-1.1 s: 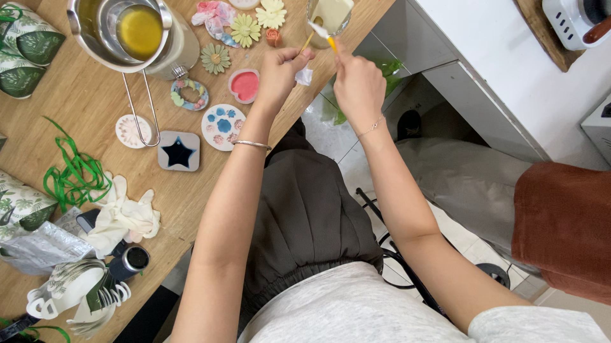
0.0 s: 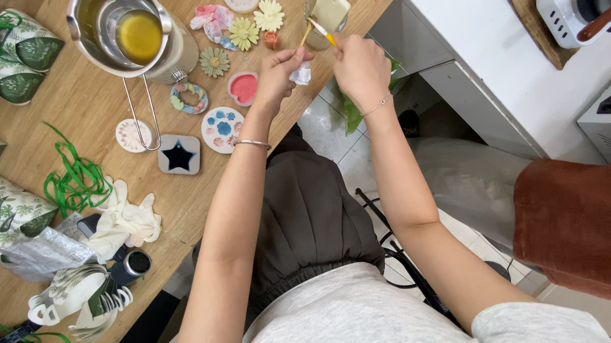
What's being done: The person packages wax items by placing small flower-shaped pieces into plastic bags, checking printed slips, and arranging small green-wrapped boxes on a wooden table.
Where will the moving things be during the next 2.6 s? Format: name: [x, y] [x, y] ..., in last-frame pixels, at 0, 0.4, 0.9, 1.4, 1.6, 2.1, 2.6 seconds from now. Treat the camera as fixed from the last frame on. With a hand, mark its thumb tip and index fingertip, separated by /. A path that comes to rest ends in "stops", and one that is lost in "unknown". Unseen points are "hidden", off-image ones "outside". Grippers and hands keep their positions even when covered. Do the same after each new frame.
yellow-handled craft spatula: [328, 37] [332, 35] [339, 30] [328, 41] [310, 79] [201, 141] [230, 177]
small gold spoon: [304, 40] [304, 37] [304, 41] [274, 60] [238, 94] [207, 203] [204, 197]
crumpled white tissue: [301, 73] [303, 71] [286, 44] [253, 69] [218, 105] [188, 216] [227, 207]
left hand: [301, 49]/[311, 58] [301, 47]/[313, 55] [304, 50]/[300, 54] [255, 83]/[258, 56] [226, 118]/[223, 106] [219, 223]/[202, 209] [214, 203]/[221, 202]
right hand: [339, 52]/[336, 47] [340, 47]/[334, 36] [346, 58]/[348, 23] [333, 76]/[340, 54] [318, 105]/[317, 94] [202, 182]/[199, 173] [245, 188]/[242, 174]

